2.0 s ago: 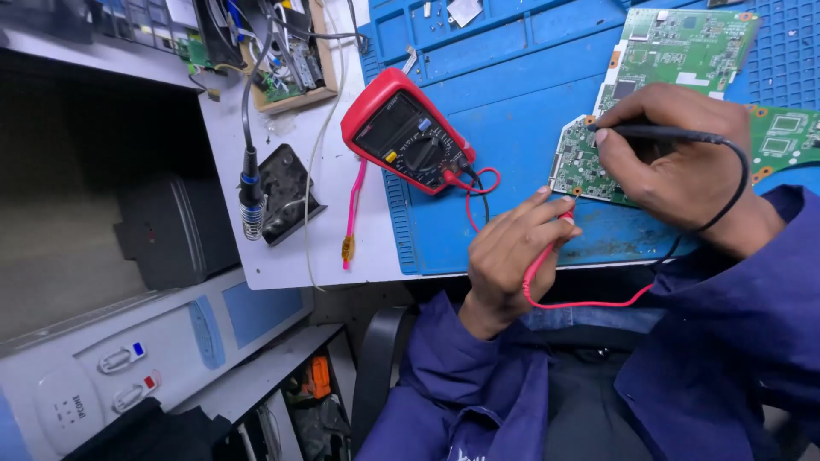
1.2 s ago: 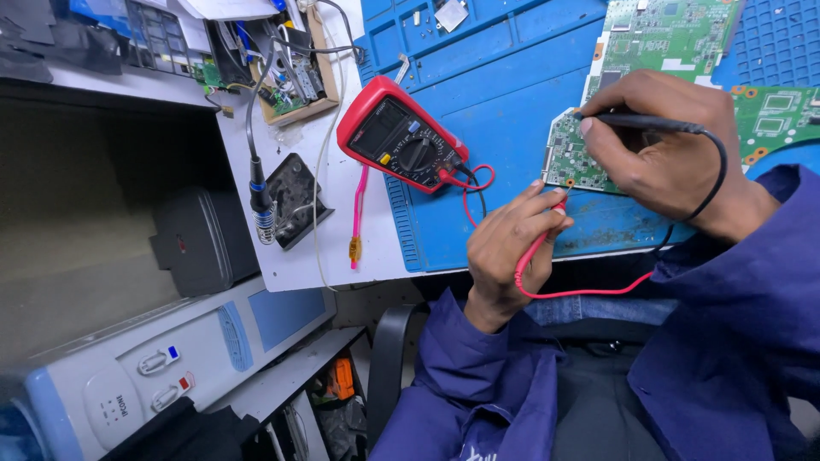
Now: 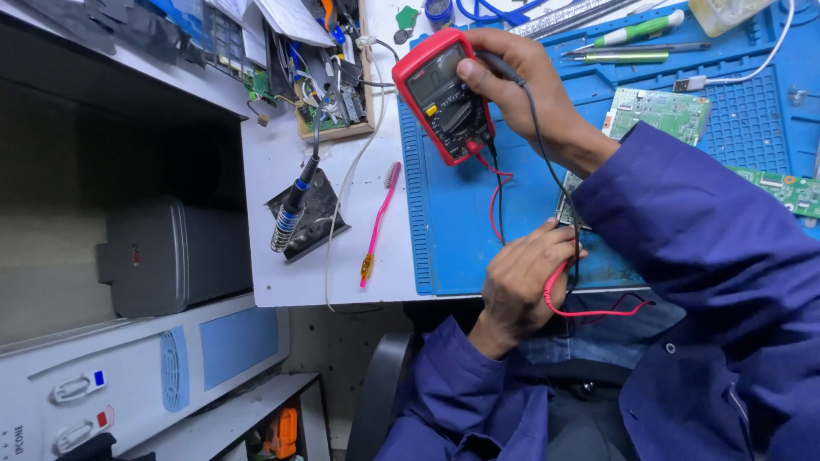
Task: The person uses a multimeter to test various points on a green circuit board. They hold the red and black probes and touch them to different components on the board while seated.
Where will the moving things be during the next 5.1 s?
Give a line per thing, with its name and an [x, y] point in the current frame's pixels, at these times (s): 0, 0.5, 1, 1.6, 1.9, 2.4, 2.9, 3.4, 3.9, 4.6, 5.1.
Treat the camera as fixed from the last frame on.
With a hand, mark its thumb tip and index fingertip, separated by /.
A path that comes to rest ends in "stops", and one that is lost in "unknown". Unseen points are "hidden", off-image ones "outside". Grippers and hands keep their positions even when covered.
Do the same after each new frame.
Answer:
red digital multimeter: [445, 97] [434, 81] [435, 76] [439, 71] [437, 70] [444, 69] stops
red test probe: [559, 269] [556, 270] [555, 270] [557, 267] [554, 269] [555, 267] [551, 262] [524, 251] [520, 250] [537, 246] [534, 248]
black test probe: [497, 64] [483, 53] [486, 47] [503, 48] [500, 49] [798, 141] [727, 187] [732, 218] [702, 226] [811, 125] outside
green circuit board: [647, 120] [647, 120] [647, 120] [647, 120] [647, 120] [647, 120] [645, 170] [634, 196] [610, 208] stops
metal tweezers: hidden hidden hidden [815, 123] [815, 123] [815, 123] [815, 123] [815, 123] [815, 123] [793, 84] outside
left hand: [571, 250]/[576, 247] [568, 248]/[576, 247] [560, 250]/[575, 250] [573, 250]/[576, 249] [572, 250]/[574, 248] [562, 247]/[576, 244] [576, 248]/[574, 245] [549, 246]/[541, 241] [553, 240]/[546, 234] [567, 244]/[563, 237] [567, 241]/[563, 233]
right hand: [462, 69]/[444, 44] [451, 57]/[431, 31] [452, 59]/[438, 20] [454, 78]/[469, 5] [450, 67]/[461, 8] [748, 130]/[713, 107] [635, 250]/[693, 174] [654, 276]/[681, 202] [640, 288]/[653, 205] [796, 121]/[799, 117] outside

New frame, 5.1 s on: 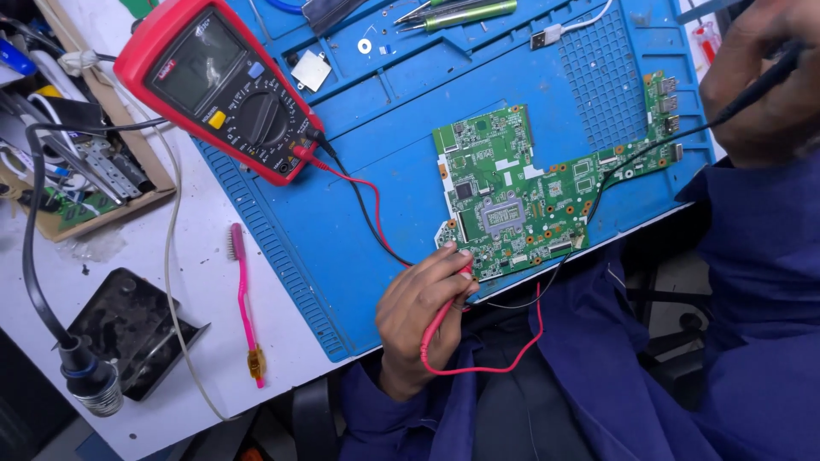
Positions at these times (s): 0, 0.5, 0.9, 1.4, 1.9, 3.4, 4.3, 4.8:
red test probe: [443, 307] [420, 309] [420, 306] [412, 298] [417, 273] stops
black test probe: [762, 83] [701, 109] [630, 254] [621, 186] [611, 188] [556, 146] [531, 179] [531, 181]
left hand: [476, 285]/[470, 279] [447, 281]/[441, 284] [449, 289]/[435, 282] [437, 269]/[434, 260] [441, 245]/[440, 237] [427, 248]/[430, 242] [435, 245]/[438, 240] [436, 246]/[438, 241]
right hand: outside/[760, 20] [651, 78]/[659, 54] [664, 275]/[608, 271] [651, 199]/[598, 169] [632, 193]/[591, 171] [504, 167]/[507, 141] [479, 188]/[482, 182] [481, 190]/[482, 180]

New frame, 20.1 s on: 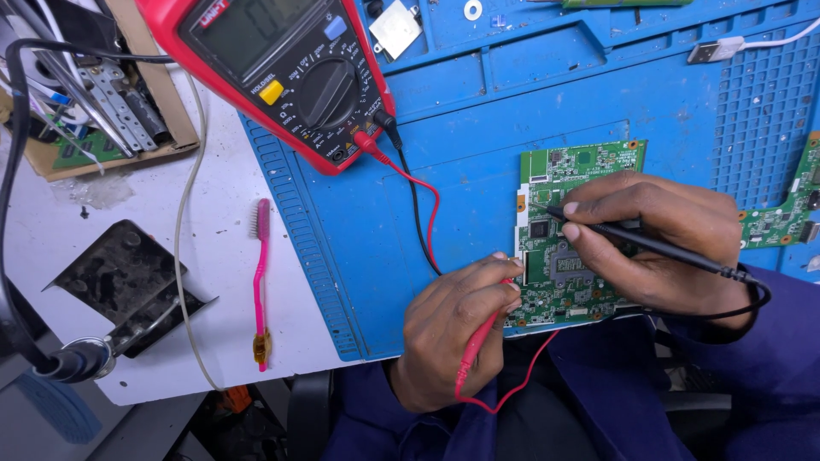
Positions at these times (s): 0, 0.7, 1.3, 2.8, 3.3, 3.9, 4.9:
red test probe: [480, 330] [481, 330] [481, 330] [483, 343] [480, 352] stops
black test probe: [644, 241] [645, 240] [645, 241] [813, 273] [764, 255] outside [754, 94]
green circuit board: [577, 245] [577, 245] [577, 245] [593, 253] [584, 248] stops
left hand: [509, 295]/[515, 291] [512, 297]/[516, 291] [511, 297]/[515, 292] [522, 331]/[524, 323] [515, 339]/[517, 329] [515, 336]/[515, 329] [522, 319]/[521, 317]
right hand: [574, 240]/[574, 220] [575, 238]/[576, 218] [575, 239]/[575, 219] [741, 270]/[761, 239] [734, 234]/[717, 227] outside [672, 110]/[693, 84]

